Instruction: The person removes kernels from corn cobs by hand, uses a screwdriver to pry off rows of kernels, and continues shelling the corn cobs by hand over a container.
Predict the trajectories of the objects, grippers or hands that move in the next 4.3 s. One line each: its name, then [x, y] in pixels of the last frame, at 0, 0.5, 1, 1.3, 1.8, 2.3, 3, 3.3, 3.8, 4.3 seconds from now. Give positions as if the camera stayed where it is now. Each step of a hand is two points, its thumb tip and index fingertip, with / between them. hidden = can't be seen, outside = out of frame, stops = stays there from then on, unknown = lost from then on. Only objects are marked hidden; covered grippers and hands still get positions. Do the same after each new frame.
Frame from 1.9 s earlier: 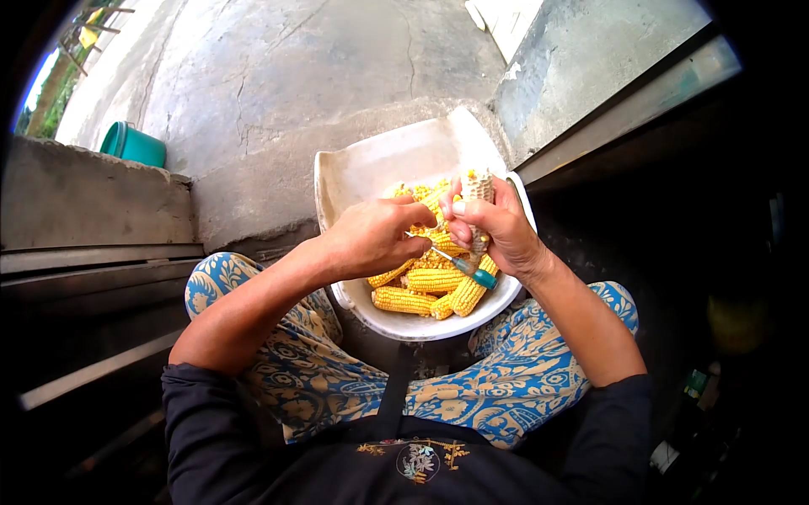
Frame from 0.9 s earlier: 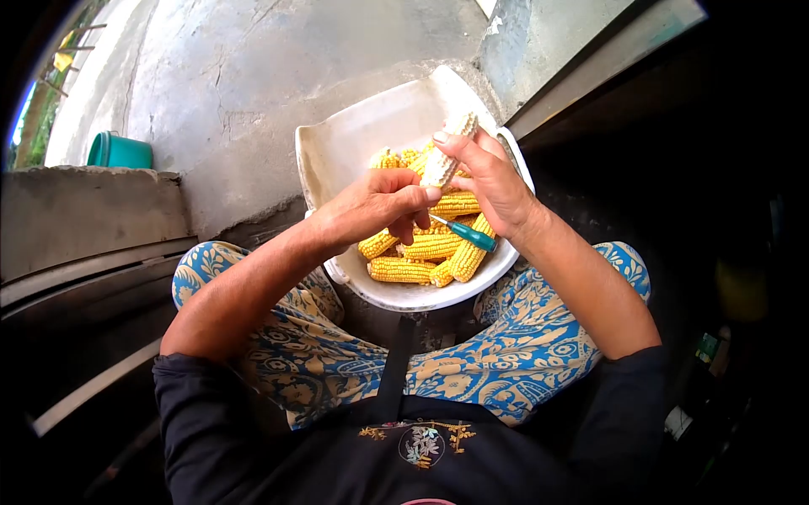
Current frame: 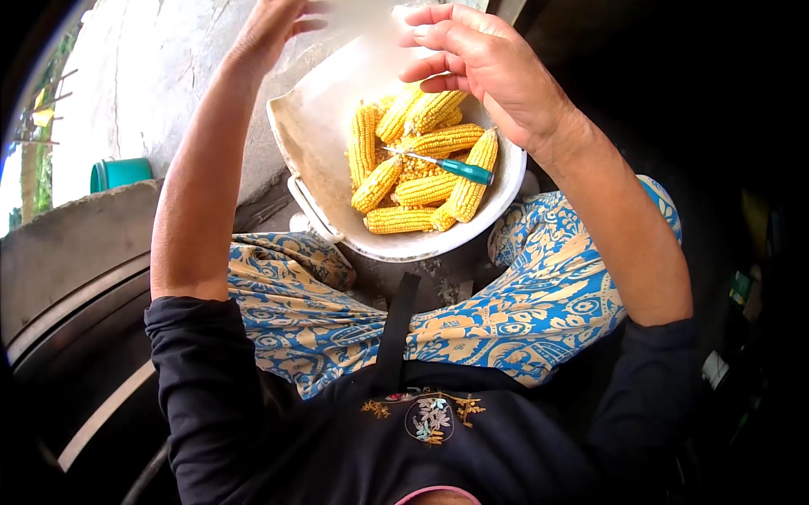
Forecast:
yellow corn cob: [377, 184] [382, 179] [351, 122] [337, 113] [322, 173] [328, 169] [333, 171] [331, 171] [326, 171] [310, 170]
green-handled screwdriver: [447, 164] [447, 164] [436, 162] [443, 164] [413, 155] [449, 278] [448, 294] [443, 290] [435, 297] [420, 289]
left hand: outside [375, 206]/[358, 194] [333, 124]/[332, 109] [299, 121]/[316, 103] [288, 154]/[321, 135] [289, 155]/[326, 139] [298, 147]/[334, 138] [297, 151]/[330, 139] [291, 155]/[325, 141] [275, 156]/[312, 141]
right hand: [423, 24]/[402, 25] [404, 99]/[409, 99] [473, 194]/[448, 172] [471, 182]/[457, 171] [436, 168]/[435, 154] [483, 326]/[470, 282] [471, 343]/[461, 307] [465, 335]/[453, 296] [459, 342]/[451, 307] [443, 337]/[437, 292]

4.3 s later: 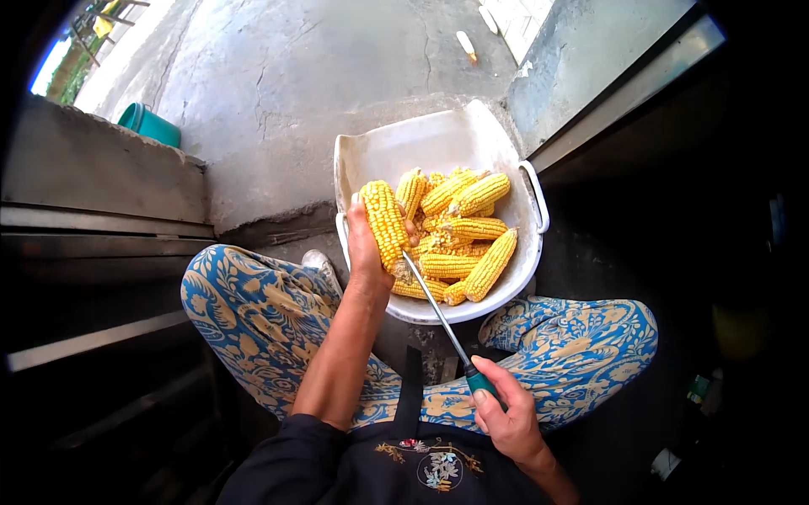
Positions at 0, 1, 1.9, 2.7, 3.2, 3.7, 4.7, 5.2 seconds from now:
green-handled screwdriver: [461, 355] [448, 330] [441, 313] [446, 304] [446, 295] [439, 283] [445, 279] [435, 288]
left hand: [351, 198]/[389, 198] [358, 197]/[390, 197] [354, 197]/[388, 198] [352, 196]/[385, 197] [355, 195]/[384, 196] [356, 197]/[386, 198] [366, 205]/[386, 201] [378, 221]/[400, 222]
right hand: [475, 396]/[475, 360] [457, 370]/[460, 335] [454, 351]/[447, 321] [476, 326]/[449, 308] [464, 319]/[451, 299] [448, 325]/[448, 290] [458, 297]/[444, 281] [433, 313]/[437, 286]

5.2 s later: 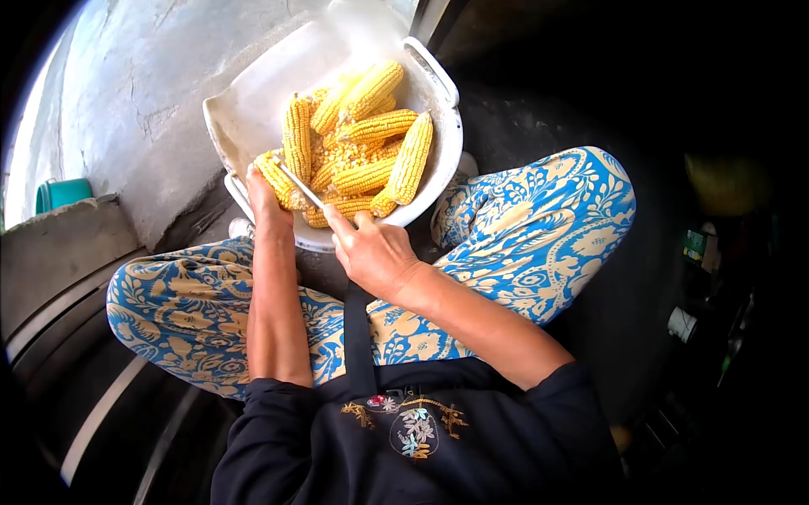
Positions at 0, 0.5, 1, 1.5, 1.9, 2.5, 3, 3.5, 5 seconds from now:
yellow corn cob: [281, 181] [298, 170] [316, 162] [293, 172] [291, 168] [284, 169] [286, 170] [287, 169] [294, 180]
green-handled screwdriver: [325, 208] [383, 135] [390, 113] [411, 116] stops
left hand: [264, 164]/[289, 154] [260, 138]/[302, 129] [278, 131]/[319, 117] [234, 131]/[279, 109] [246, 110]/[296, 105] [242, 116]/[293, 106] [248, 121]/[288, 104] [249, 112]/[298, 107] [260, 125]/[303, 128]
right hand: [342, 235]/[335, 204] [390, 171]/[393, 133] [360, 140]/[378, 115] [280, 119]/[264, 111] [291, 114]/[275, 101] [277, 127]/[259, 102] [276, 119]/[255, 101] [281, 143]/[266, 99] [303, 127]/[273, 113]

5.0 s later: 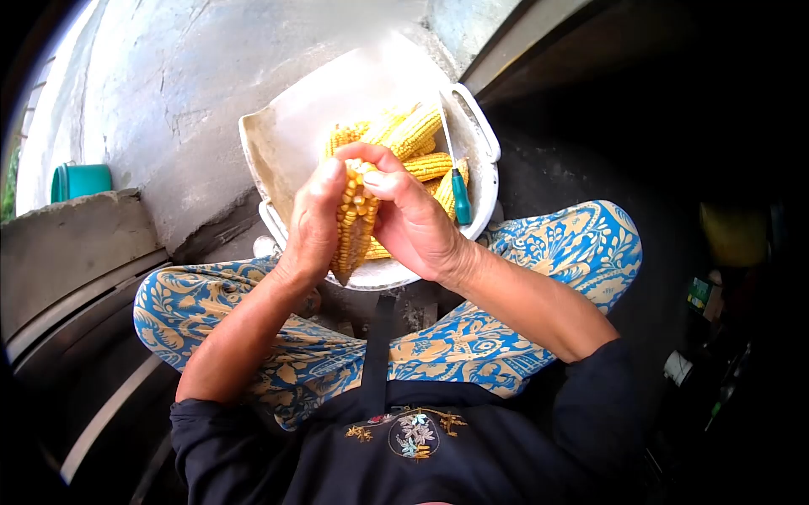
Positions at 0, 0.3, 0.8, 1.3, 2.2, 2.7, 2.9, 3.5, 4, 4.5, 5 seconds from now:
yellow corn cob: [354, 220] [357, 211] [362, 216] [353, 220] [364, 188] [353, 194] [353, 201] [355, 198] [358, 206] [349, 199] [340, 194]
left hand: [326, 161]/[360, 169] [333, 154]/[366, 152] [343, 156]/[367, 147] [337, 146]/[368, 149] [320, 137]/[344, 133] [330, 144]/[343, 143] [327, 151]/[342, 147] [371, 212]/[357, 148] [371, 230]/[356, 161] [353, 213]/[344, 154] [340, 196]/[335, 145]
right hand: [375, 175]/[342, 154] [385, 167]/[341, 141] [381, 153]/[346, 152] [366, 166]/[341, 157] [352, 171]/[359, 154] [357, 165]/[351, 185] [356, 166]/[338, 180] [360, 173]/[349, 193] [371, 164]/[345, 182] [355, 179]/[352, 200] [360, 175]/[339, 200]

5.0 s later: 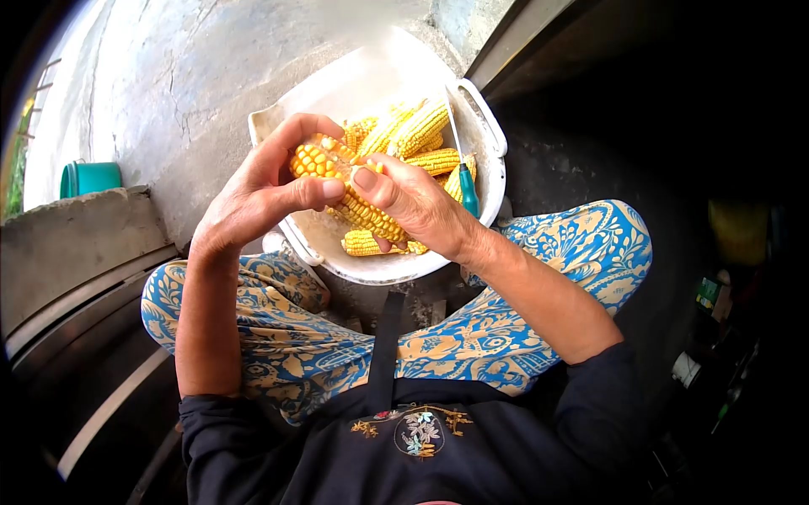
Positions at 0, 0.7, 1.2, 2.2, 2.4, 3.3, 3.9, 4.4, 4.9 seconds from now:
yellow corn cob: [346, 188] [356, 193] [339, 176] [332, 163] [341, 167] [342, 174] [358, 182] [358, 193] [362, 187]
left hand: [346, 190]/[342, 140] [346, 179]/[344, 147] [320, 165]/[322, 128] [297, 139]/[306, 118] [317, 146]/[317, 122] [336, 158]/[328, 131] [330, 157]/[346, 138] [349, 162]/[350, 153] [328, 132]/[363, 147]
right hand: [366, 169]/[347, 194] [381, 162]/[357, 204] [375, 166]/[352, 196] [381, 164]/[342, 153] [388, 155]/[348, 168] [355, 170]/[358, 183] [350, 185]/[354, 168] [366, 170]/[371, 179] [360, 170]/[365, 180]

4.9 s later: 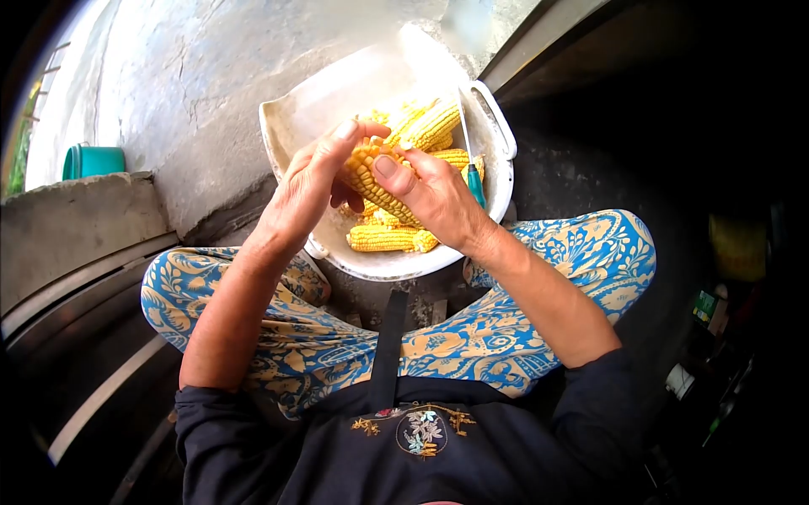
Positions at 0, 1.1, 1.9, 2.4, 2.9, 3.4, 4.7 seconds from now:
yellow corn cob: [379, 182] [386, 185] [389, 188] [385, 198] [389, 197] [386, 203] [380, 200]
left hand: [349, 124]/[381, 142] [364, 143]/[386, 158] [370, 161]/[389, 156] [374, 153]/[383, 171] [369, 144]/[378, 147] [373, 153]/[377, 161] [354, 138]/[358, 152]
right hand: [380, 164]/[380, 175] [367, 184]/[379, 160] [398, 151]/[400, 175] [397, 161]/[390, 176] [385, 164]/[382, 175] [395, 158]/[377, 178] [405, 146]/[370, 186]

